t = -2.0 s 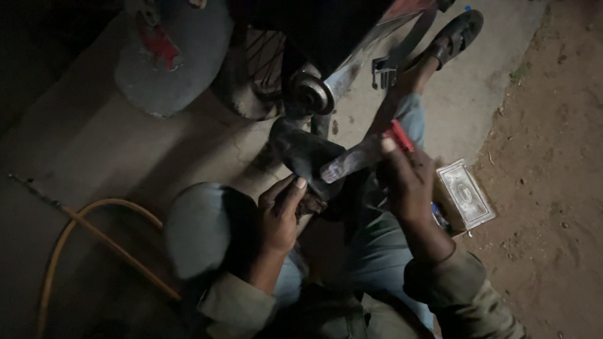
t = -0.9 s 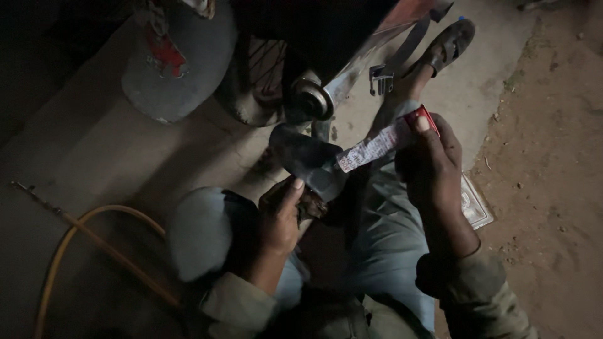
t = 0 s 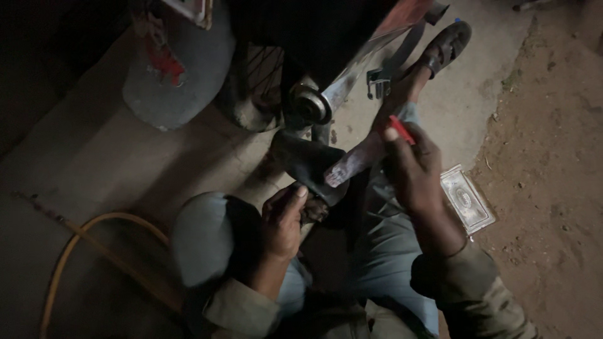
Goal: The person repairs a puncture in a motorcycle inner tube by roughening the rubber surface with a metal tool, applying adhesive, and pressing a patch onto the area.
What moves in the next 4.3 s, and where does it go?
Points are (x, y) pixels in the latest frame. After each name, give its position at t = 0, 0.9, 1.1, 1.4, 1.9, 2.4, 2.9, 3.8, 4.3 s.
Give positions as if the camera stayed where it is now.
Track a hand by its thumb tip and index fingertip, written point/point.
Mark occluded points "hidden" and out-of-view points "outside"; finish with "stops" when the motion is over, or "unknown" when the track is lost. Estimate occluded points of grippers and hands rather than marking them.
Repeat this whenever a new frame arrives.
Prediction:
glue tube with red end: (366, 154) (376, 159) (375, 161) (372, 160) (371, 158) (377, 174) (329, 227) (327, 220) (326, 216)
black rubber inner tube: (310, 164) (314, 158) (317, 157) (316, 159) (317, 163) (314, 158) stops
left hand: (300, 189)/(313, 189) (306, 184)/(317, 194) (309, 185)/(319, 186) (311, 185)/(321, 184) (309, 187)/(320, 189) (332, 210)/(316, 173) (346, 216)/(318, 177) (333, 216)/(316, 176) (319, 208)/(317, 174)
right hand: (397, 133)/(390, 126) (415, 143)/(409, 137) (414, 143)/(411, 134) (409, 141)/(405, 131) (407, 140)/(401, 131) (399, 158)/(385, 165) (336, 216)/(315, 221) (343, 225)/(342, 220) (343, 228)/(348, 212)

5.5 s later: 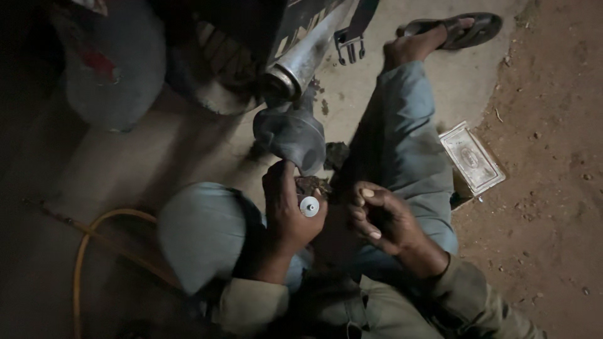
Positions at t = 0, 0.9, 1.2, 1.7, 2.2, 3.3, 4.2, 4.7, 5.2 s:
glue tube with red end: (309, 205) (305, 209) (309, 211) (298, 213) (292, 214) (290, 214) (280, 214) (270, 214) (265, 218)
black rubber inner tube: (292, 137) (300, 138) (302, 138) (292, 138) (297, 143) (299, 144) (287, 147) (280, 148) (275, 153)
wooden-handled tool: hidden (435, 170) (435, 170) (435, 170) (435, 170) (433, 166) (447, 218) (432, 228) (419, 237)
left hand: (317, 194)/(290, 158) (322, 197)/(298, 159) (322, 198)/(300, 161) (313, 200)/(288, 162) (308, 204)/(289, 165) (306, 205)/(290, 174) (297, 204)/(280, 176) (288, 205)/(265, 170) (281, 209)/(258, 176)
right hand: (371, 194)/(364, 203) (346, 203)/(346, 210) (348, 197)/(350, 197) (428, 170)/(429, 168) (409, 193)/(411, 188) (424, 183)/(433, 173) (440, 219)/(436, 227) (440, 214)/(441, 217) (418, 191)/(420, 199)

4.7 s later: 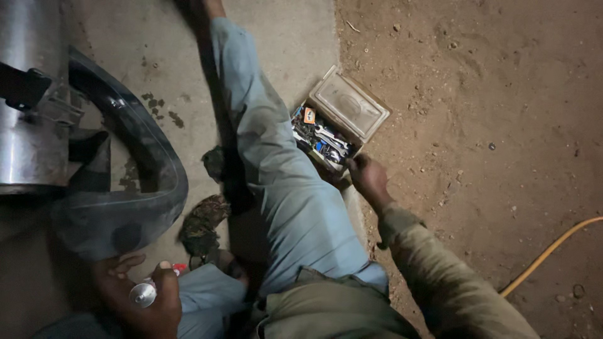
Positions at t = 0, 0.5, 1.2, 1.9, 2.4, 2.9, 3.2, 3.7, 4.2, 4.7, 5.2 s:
glue tube with red end: (147, 292) (146, 297) (144, 300) (144, 292) (169, 275) (167, 275) (157, 282) (155, 286) (155, 284) (159, 286) (157, 289)
black rubber inner tube: (117, 221) (120, 226) (115, 230) (107, 221) (109, 216) (95, 224) (83, 229) (83, 234) (82, 231) (89, 234) (86, 236)
flat white strip: hidden hidden (341, 124) (329, 139) stops
small dark spool: hidden hidden hidden hidden (195, 220) (178, 241) (163, 248) (161, 253) stops
left hand: (165, 269)/(111, 255) (165, 274)/(111, 263) (161, 277)/(124, 267) (163, 267)/(146, 254) (196, 262)/(133, 233) (188, 262)/(125, 243) (180, 265)/(109, 247) (178, 268)/(103, 252) (177, 267)/(105, 253) (174, 275)/(103, 255) (180, 271)/(102, 256)
right hand: (349, 164)/(354, 165) (316, 157)/(324, 162) (337, 167)/(340, 167) (317, 172)/(311, 154) (204, 228)/(196, 205) (191, 213)/(191, 211) (191, 208)/(186, 205) (183, 213)/(185, 215) (187, 222)/(188, 218) (170, 266)/(170, 261) (162, 287)/(159, 280)

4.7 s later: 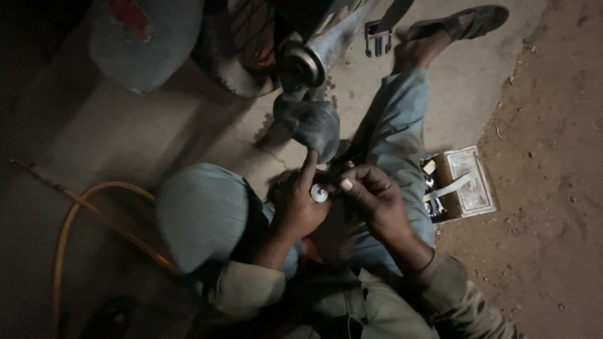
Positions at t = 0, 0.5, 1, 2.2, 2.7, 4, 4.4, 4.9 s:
glue tube with red end: (319, 193) (318, 194) (318, 193) (320, 193) (321, 193) (303, 183) (308, 186) (310, 188)
small dark spool: (341, 170) (340, 171) (341, 173) (344, 173) (344, 174) (328, 165) (330, 167) (330, 170)
left hand: (326, 194)/(313, 145) (336, 194)/(310, 145) (327, 194)/(313, 146) (325, 195)/(315, 146) (333, 192)/(315, 146) (327, 181)/(302, 136) (329, 185)/(308, 141) (330, 189)/(309, 145)
right hand: (347, 185)/(344, 181) (338, 194)/(340, 187) (344, 189)/(344, 185) (351, 186)/(349, 180) (361, 182)/(357, 176) (365, 167)/(360, 165) (358, 161)/(356, 160) (348, 165)/(348, 164)

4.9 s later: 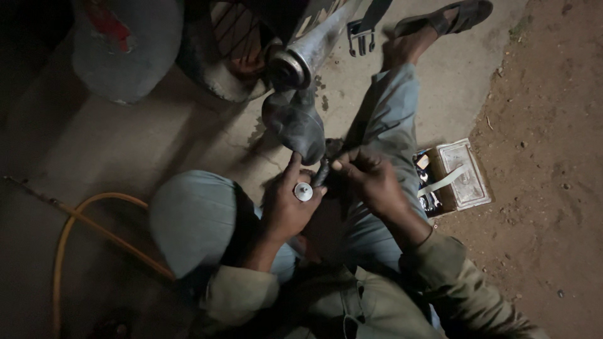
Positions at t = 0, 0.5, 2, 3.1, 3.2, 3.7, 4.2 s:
glue tube with red end: (302, 191) (304, 190) (302, 197) (372, 171) (370, 167) (360, 142) (355, 144)
black rubber inner tube: (295, 126) (310, 126) (309, 128) (274, 146) (277, 145) (288, 143) (288, 145)
small dark spool: (321, 172) (383, 153) hidden hidden hidden hidden hidden
left hand: (322, 192)/(299, 148) (335, 191)/(311, 141) (325, 186)/(320, 165) (264, 172)/(272, 157) (268, 166)/(274, 155) (280, 166)/(286, 154) (280, 166)/(288, 155)
right hand: (340, 166)/(340, 166) (411, 144)/(408, 145) (450, 180)/(456, 175) (397, 170)/(378, 179) (397, 161)/(378, 174) (397, 127)/(383, 138) (387, 130)/(380, 139)

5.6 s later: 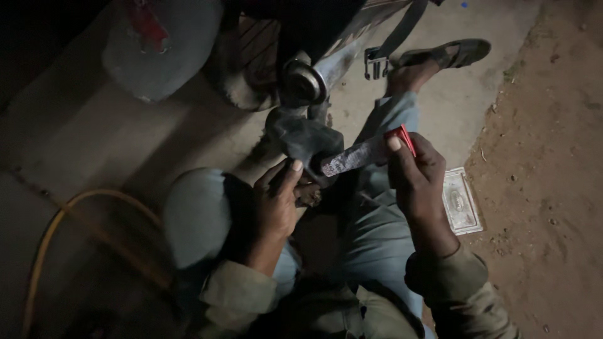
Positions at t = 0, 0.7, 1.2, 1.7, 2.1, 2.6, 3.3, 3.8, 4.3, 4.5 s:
glue tube with red end: (366, 153) (364, 145) (377, 151) (377, 149) (368, 151) (367, 149) (366, 161) (395, 140) (302, 196) (290, 195)
left hand: (298, 163)/(303, 155) (299, 165)/(304, 157) (298, 165)/(303, 155) (301, 167)/(302, 153) (303, 168)/(307, 159) (300, 170)/(307, 163) (293, 167)/(297, 157) (292, 171)/(300, 166) (330, 195)/(313, 158) (317, 190)/(304, 158)
right hand: (401, 140)/(392, 146) (400, 132)/(390, 135) (411, 136)/(398, 141) (408, 135)/(397, 145) (404, 137)/(395, 147) (400, 135)/(390, 142) (399, 149)/(389, 153) (432, 138)/(417, 141) (333, 197)/(316, 211) (352, 198)/(340, 205)

